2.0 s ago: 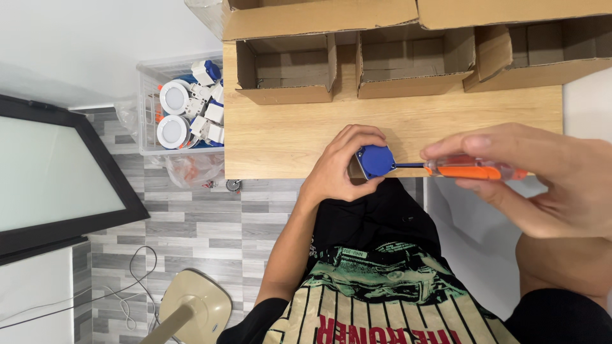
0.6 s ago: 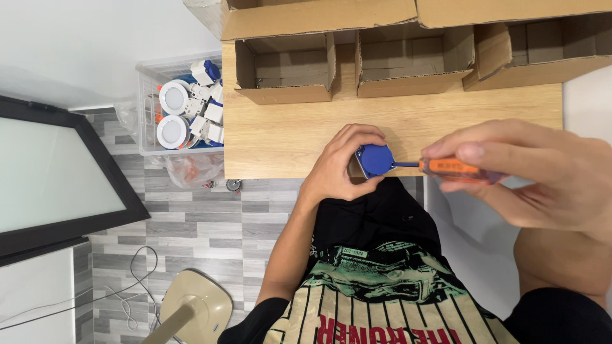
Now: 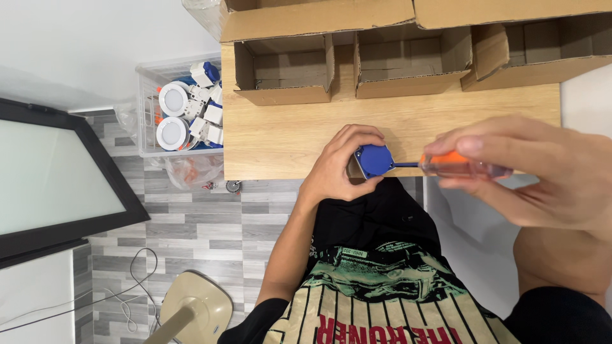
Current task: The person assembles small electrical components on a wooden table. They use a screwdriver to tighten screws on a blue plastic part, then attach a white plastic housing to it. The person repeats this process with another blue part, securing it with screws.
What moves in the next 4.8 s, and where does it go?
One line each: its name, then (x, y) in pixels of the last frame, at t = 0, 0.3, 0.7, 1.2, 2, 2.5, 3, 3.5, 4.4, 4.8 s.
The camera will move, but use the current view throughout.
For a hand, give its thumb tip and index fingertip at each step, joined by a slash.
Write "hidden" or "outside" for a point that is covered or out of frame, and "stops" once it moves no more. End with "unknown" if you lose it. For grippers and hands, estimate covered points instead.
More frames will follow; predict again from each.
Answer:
blue and white plastic socket: (373, 161) (373, 161) (373, 162) (373, 162) (378, 157) (378, 151) (377, 144) (369, 140) (374, 148) (374, 148)
orange-handled screwdriver: (449, 166) (446, 168) (447, 171) (446, 170) (473, 143) (526, 213) (424, 131) (338, 87) (422, 160) (425, 174)
small metal screw: hidden hidden hidden hidden hidden hidden hidden hidden (307, 149) (316, 169)
left hand: (382, 178)/(383, 146) (382, 178)/(383, 146) (383, 177)/(384, 145) (384, 177)/(382, 146) (396, 181)/(372, 138) (395, 169)/(371, 140) (392, 157)/(373, 126) (387, 152)/(366, 119) (305, 169)/(296, 147) (319, 175)/(314, 165)
right hand: (456, 182)/(460, 145) (447, 187)/(457, 143) (432, 191)/(451, 156) (459, 188)/(453, 157) (500, 124)/(496, 120) (521, 164)/(530, 168) (451, 140)/(449, 128) (360, 96)/(371, 81) (468, 170)/(489, 159) (471, 181)/(491, 170)

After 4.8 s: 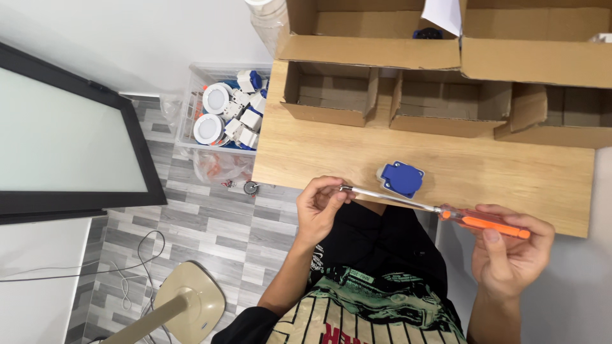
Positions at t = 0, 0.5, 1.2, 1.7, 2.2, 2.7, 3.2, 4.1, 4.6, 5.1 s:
orange-handled screwdriver: (446, 213) (450, 224) (508, 245) (535, 205) (494, 176) (489, 177) (481, 197) (475, 194) (480, 199) (474, 190)
small metal screw: (341, 188) (348, 199) (381, 224) (431, 196) (429, 189) (433, 192) (431, 192) (426, 192) stops
left hand: (344, 194)/(340, 184) (350, 203)/(345, 198) (382, 232)/(385, 213) (390, 196)/(419, 181) (401, 205)/(411, 171) stops
right hand: (491, 229)/(513, 222) (496, 241)/(519, 233) (576, 264)/(608, 235) (577, 221)/outside (504, 176)/(543, 138) (469, 182)/(508, 141) (499, 206)/(484, 169) (468, 204)/(477, 170) (499, 208)/(480, 168) (448, 202)/(473, 169)

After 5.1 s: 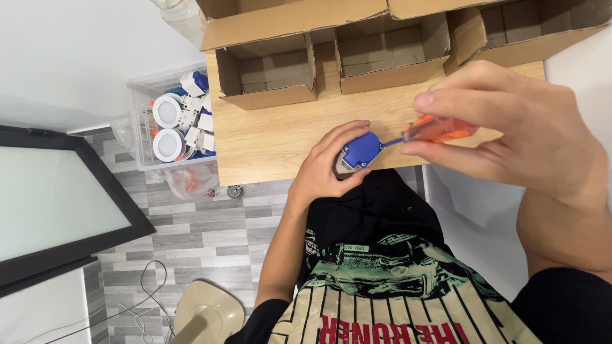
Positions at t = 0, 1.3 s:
right hand: (408, 151)/(421, 109) (390, 159)/(411, 100)

